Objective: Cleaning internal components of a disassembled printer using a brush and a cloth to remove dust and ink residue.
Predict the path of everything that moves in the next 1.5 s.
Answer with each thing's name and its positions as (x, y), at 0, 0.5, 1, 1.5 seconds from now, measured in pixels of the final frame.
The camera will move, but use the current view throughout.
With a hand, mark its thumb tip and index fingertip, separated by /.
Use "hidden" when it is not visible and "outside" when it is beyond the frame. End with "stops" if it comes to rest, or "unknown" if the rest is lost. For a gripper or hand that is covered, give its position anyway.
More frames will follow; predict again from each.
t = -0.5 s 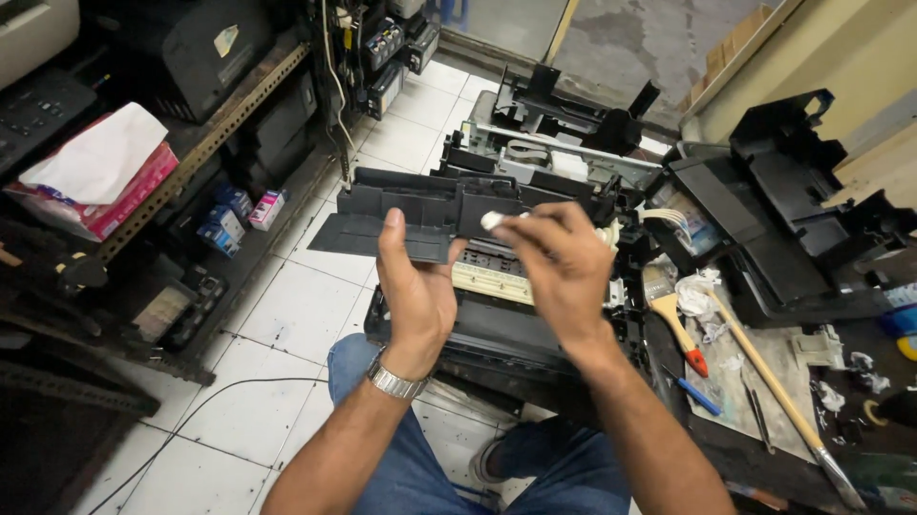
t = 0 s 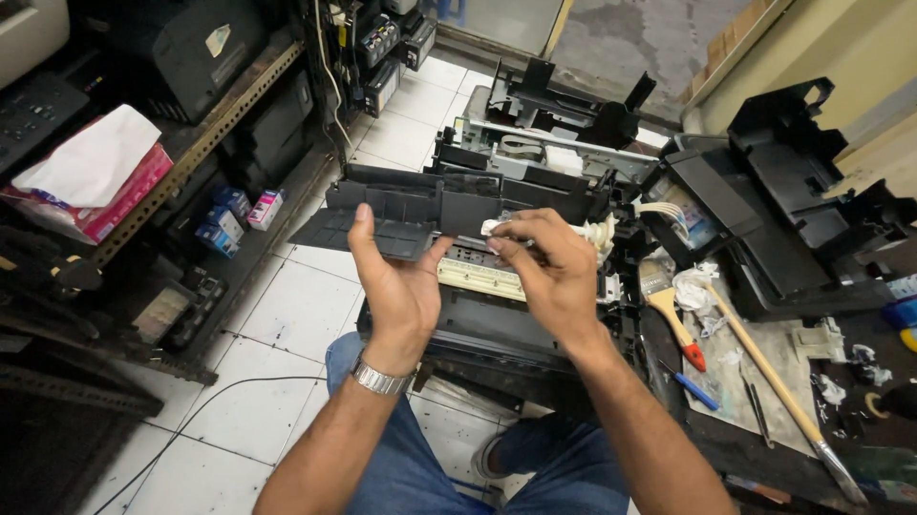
black plastic printer tray part: (404, 215) (400, 208) (396, 195) (539, 263)
small white cleaning wad: (490, 227) (612, 250) (738, 332) (738, 332)
left hand: (358, 208)/(384, 203) (334, 220)/(365, 210) (358, 191)/(344, 189) (494, 238)/(535, 238)
right hand: (494, 237)/(497, 230) (621, 261)/(626, 250) (732, 350)/(759, 331) (594, 354)/(600, 316)

